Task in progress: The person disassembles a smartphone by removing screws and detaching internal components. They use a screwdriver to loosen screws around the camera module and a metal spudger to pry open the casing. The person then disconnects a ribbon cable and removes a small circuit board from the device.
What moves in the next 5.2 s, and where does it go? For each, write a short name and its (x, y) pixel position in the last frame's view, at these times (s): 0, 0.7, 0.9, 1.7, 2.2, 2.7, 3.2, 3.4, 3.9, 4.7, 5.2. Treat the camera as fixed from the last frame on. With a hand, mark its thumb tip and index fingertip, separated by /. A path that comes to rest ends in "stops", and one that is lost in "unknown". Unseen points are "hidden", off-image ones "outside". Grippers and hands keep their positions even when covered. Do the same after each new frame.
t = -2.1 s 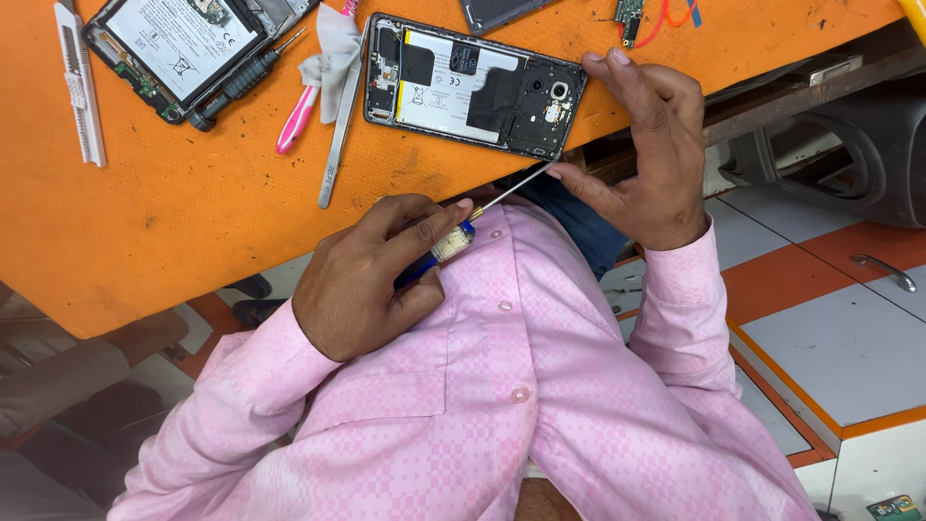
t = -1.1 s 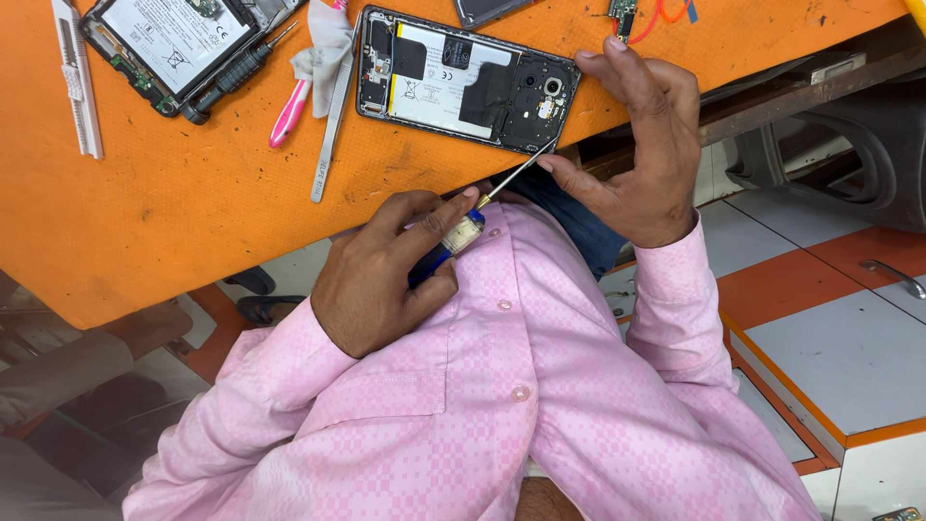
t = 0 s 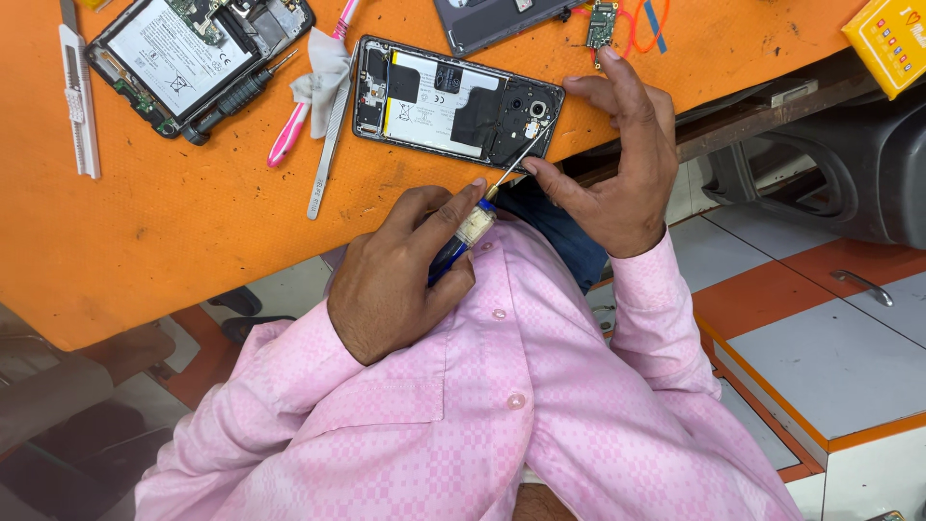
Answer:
yellow and blue rotary screwdriver tool: (475, 224) (483, 215) (485, 217) (479, 212) (481, 215) (484, 209) (484, 206) (481, 199) (465, 196) (370, 190) (382, 173)
left hand: (464, 267)/(476, 182) (473, 259)/(486, 173) (471, 260)/(486, 177) (471, 257)/(482, 173) (472, 258)/(483, 175) (476, 253)/(485, 165) (477, 251)/(484, 161) (476, 246)/(484, 155) (459, 237)/(465, 149) (420, 218)/(359, 139) (434, 203)/(370, 131)
right hand: (523, 160)/(613, 61) (521, 142)/(616, 33) (536, 146)/(623, 53) (540, 138)/(619, 55) (540, 136)/(621, 58) (538, 139)/(620, 58) (530, 134)/(617, 48) (530, 134)/(615, 48) (532, 134)/(614, 48) (534, 85)/(530, 68) (527, 74)/(529, 75)

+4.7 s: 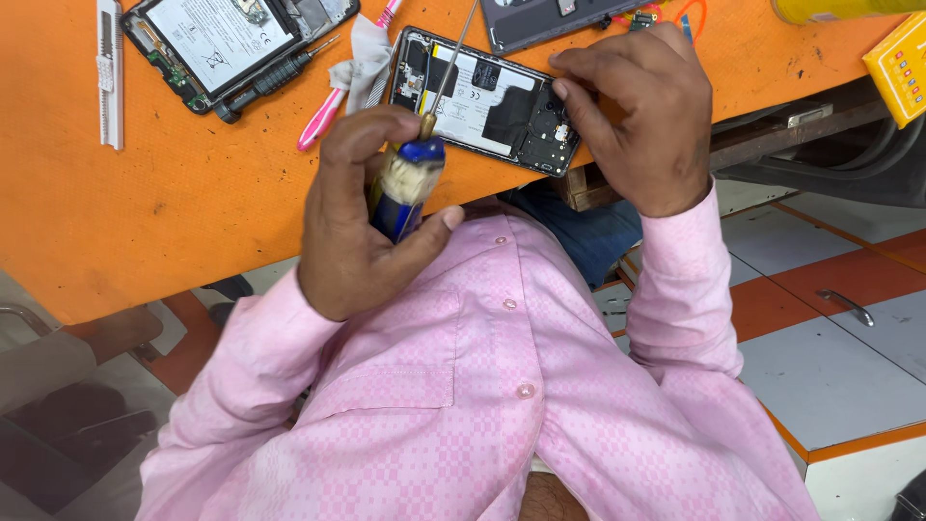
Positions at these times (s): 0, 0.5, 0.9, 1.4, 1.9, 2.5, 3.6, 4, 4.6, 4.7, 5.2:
opened black smartphone with white battery: (489, 101) (489, 102) (484, 103) (484, 103) (472, 111) (483, 122) stops
yellow and blue rotary screwdriver tool: (409, 177) (416, 160) (408, 157) (342, 162) (346, 198) (341, 230) (345, 246) (358, 228) (369, 201) (371, 197) (371, 183)
metal tweezers: (372, 101) (372, 101) (372, 101) (372, 101) (355, 113) (348, 122) (350, 125) (350, 125) (361, 114) stops
left hand: (453, 208)/(406, 124) (464, 194)/(410, 117) (455, 186)/(400, 110) (377, 177)/(320, 124) (359, 227)/(333, 161) (348, 267)/(334, 195) (350, 275)/(336, 210) (367, 262)/(346, 191) (377, 237)/(358, 161) (379, 234)/(359, 157) (378, 221)/(358, 142)
right hand: (572, 83)/(571, 66) (565, 72)/(568, 72) (621, 72)/(629, 79) (526, 134)/(550, 104) (443, 163)/(434, 50) (449, 169)/(461, 75) (407, 151)/(436, 50) (409, 151)/(440, 73) (421, 153)/(447, 88) (421, 153)/(449, 91) (433, 157)/(455, 79)

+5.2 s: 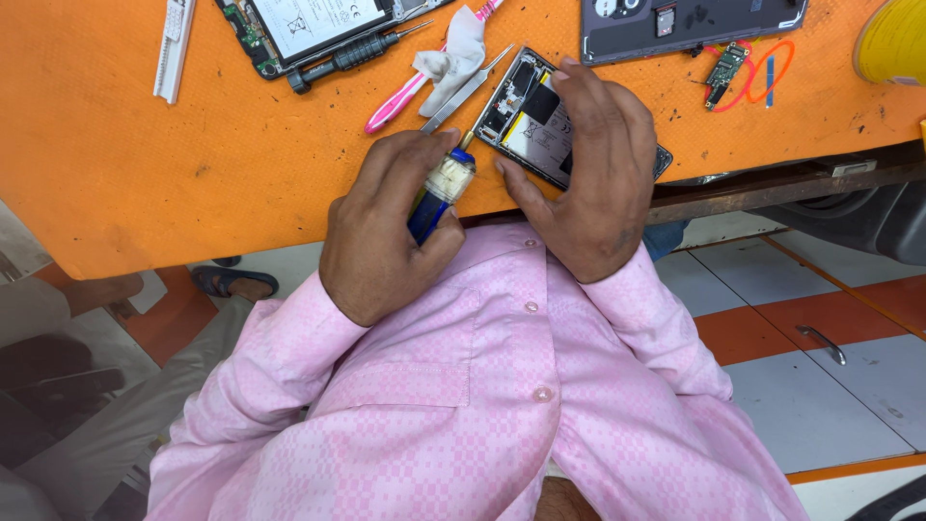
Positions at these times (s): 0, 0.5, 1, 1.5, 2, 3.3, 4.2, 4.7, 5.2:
opened black smartphone with white battery: (570, 129) (583, 140) (588, 145) (591, 152) (594, 153) (597, 152) stops
yellow and blue rotary screwdriver tool: (450, 178) (450, 192) (432, 161) (407, 188) (409, 189) (506, 159) (577, 140) (582, 141) (576, 159)
metal tweezers: (456, 100) (465, 107) (426, 95) (444, 98) (463, 102) stops
crumpled white cloth: (453, 58) (466, 62) (465, 48) (473, 53) stops
left hand: (446, 218)/(448, 134) (448, 221)/(452, 145) (438, 195)/(438, 115) (394, 226)/(424, 154) (386, 220)/(420, 158) (474, 194)/(528, 128) (553, 192)/(600, 121) (559, 207)/(607, 131) (542, 207)/(603, 132)
right hand: (508, 159)/(564, 86) (572, 201)/(600, 101) (606, 193)/(573, 120) (571, 209)/(559, 160) (539, 209)/(535, 148) (558, 212)/(550, 163) (561, 212)/(559, 167) (561, 216)/(563, 171) (581, 212)/(583, 167)

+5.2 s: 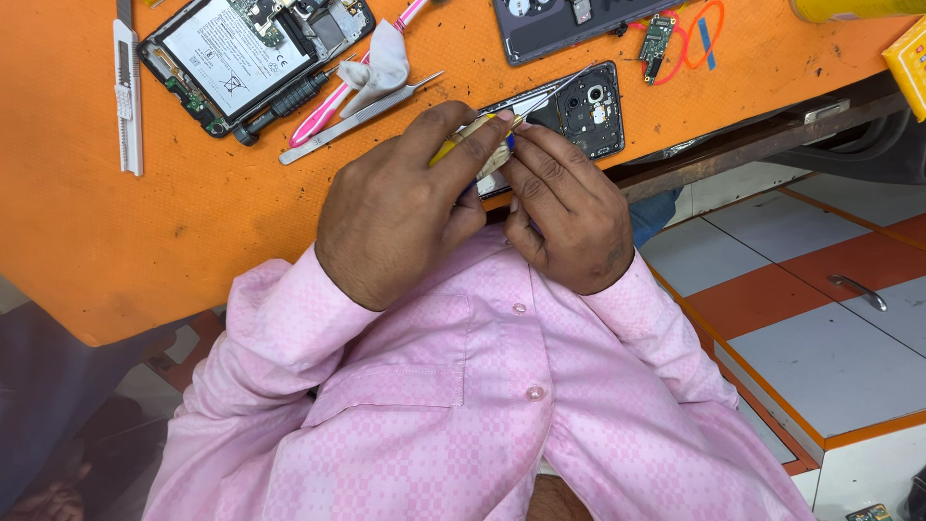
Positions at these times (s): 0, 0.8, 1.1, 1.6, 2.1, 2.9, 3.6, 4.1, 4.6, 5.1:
yellow and blue rotary screwdriver tool: (489, 148) (496, 158) (494, 158) (494, 157) (496, 158) (494, 162) (497, 162) (504, 157) (463, 226) (434, 275)
left hand: (471, 199)/(504, 118) (478, 200)/(507, 124) (480, 199)/(506, 122) (479, 199)/(506, 120) (478, 198)/(507, 122) (479, 199)/(505, 123) (483, 199)/(506, 125) (493, 202)/(518, 115) (453, 275)/(483, 191) (429, 315)/(452, 253)
right hand: (520, 197)/(508, 154) (519, 198)/(515, 163) (517, 199)/(514, 163) (516, 199)/(513, 163) (517, 200)/(516, 166) (517, 199)/(514, 165) (518, 198)/(516, 165) (519, 198)/(516, 158) (603, 193)/(614, 182) (569, 237)/(571, 232)

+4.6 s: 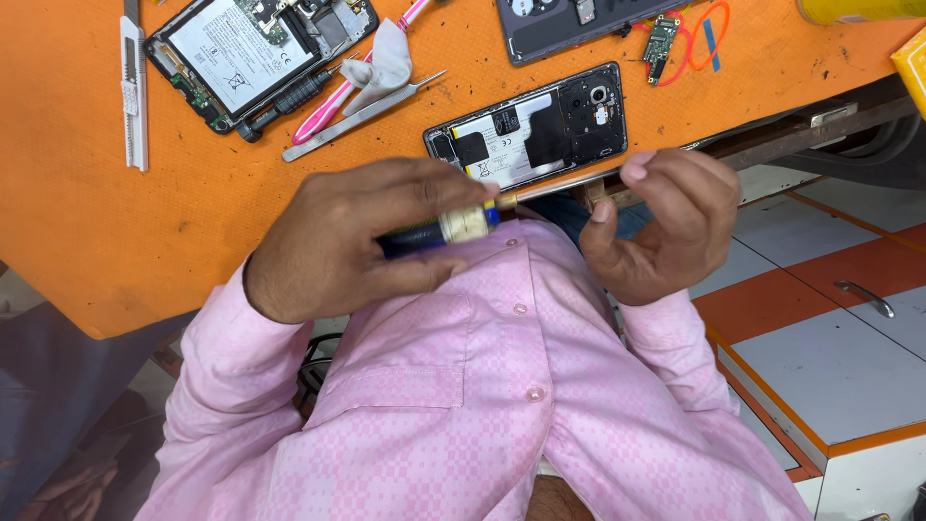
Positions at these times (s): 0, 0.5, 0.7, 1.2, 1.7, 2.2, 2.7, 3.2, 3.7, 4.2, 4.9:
yellow and blue rotary screwdriver tool: (463, 223) (443, 272) (439, 275) (334, 184) (316, 159) (307, 163) stops
left hand: (453, 273)/(483, 189) (429, 312)/(453, 250) (417, 316)/(444, 254) (333, 209)/(321, 154) (337, 187)/(316, 147) (405, 192)/(394, 165) (450, 205)/(426, 171) (459, 207)/(433, 168) (452, 196)/(427, 165) (446, 191)/(426, 167) (465, 225)/(464, 201)
right hand: (605, 192)/(616, 180) (571, 236)/(574, 231) (596, 233)/(590, 240) (781, 140)/(777, 114) (670, 93)/(694, 56) (640, 95)/(665, 38) (491, 203)/(494, 91) (489, 185)/(531, 77) (714, 6)/outside outside/(745, 6) (496, 197)/(491, 165)

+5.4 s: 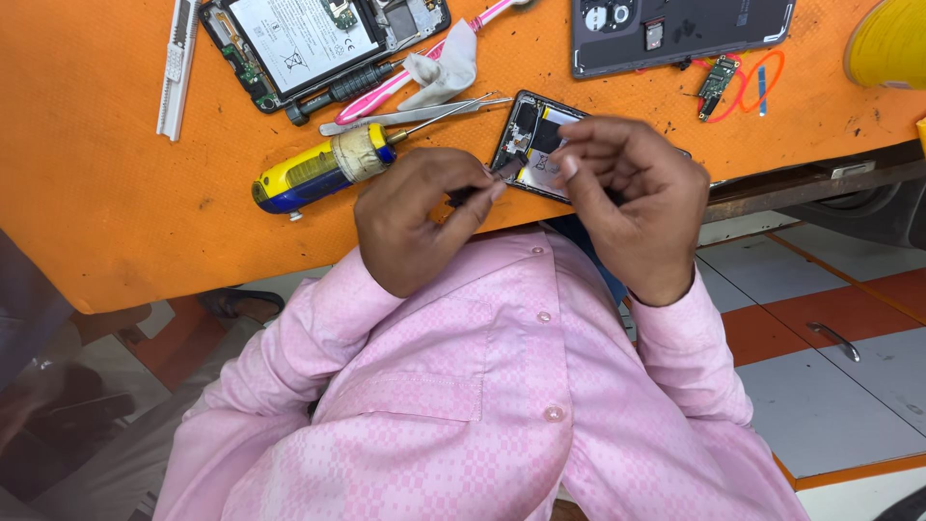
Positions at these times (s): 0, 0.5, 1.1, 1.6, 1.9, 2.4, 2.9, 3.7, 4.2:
small black phone speaker module: (489, 177) (478, 156) (472, 151) (472, 148) (476, 140) (486, 129) (489, 126) (480, 121) (478, 123)
left hand: (496, 190)/(480, 176) (485, 167)/(465, 153) (482, 157)/(459, 146) (484, 154)/(456, 139) (484, 146)/(472, 118) (491, 146)/(472, 142) (491, 144)/(470, 139) (482, 133)/(459, 104) (475, 135)/(455, 109)
right hand: (566, 160)/(572, 130) (531, 130)/(548, 79) (534, 121)/(552, 75) (551, 129)/(562, 74) (537, 138)/(554, 72) (552, 111)/(547, 83) (539, 110)/(544, 96) (541, 122)/(546, 113) (544, 113)/(546, 99)

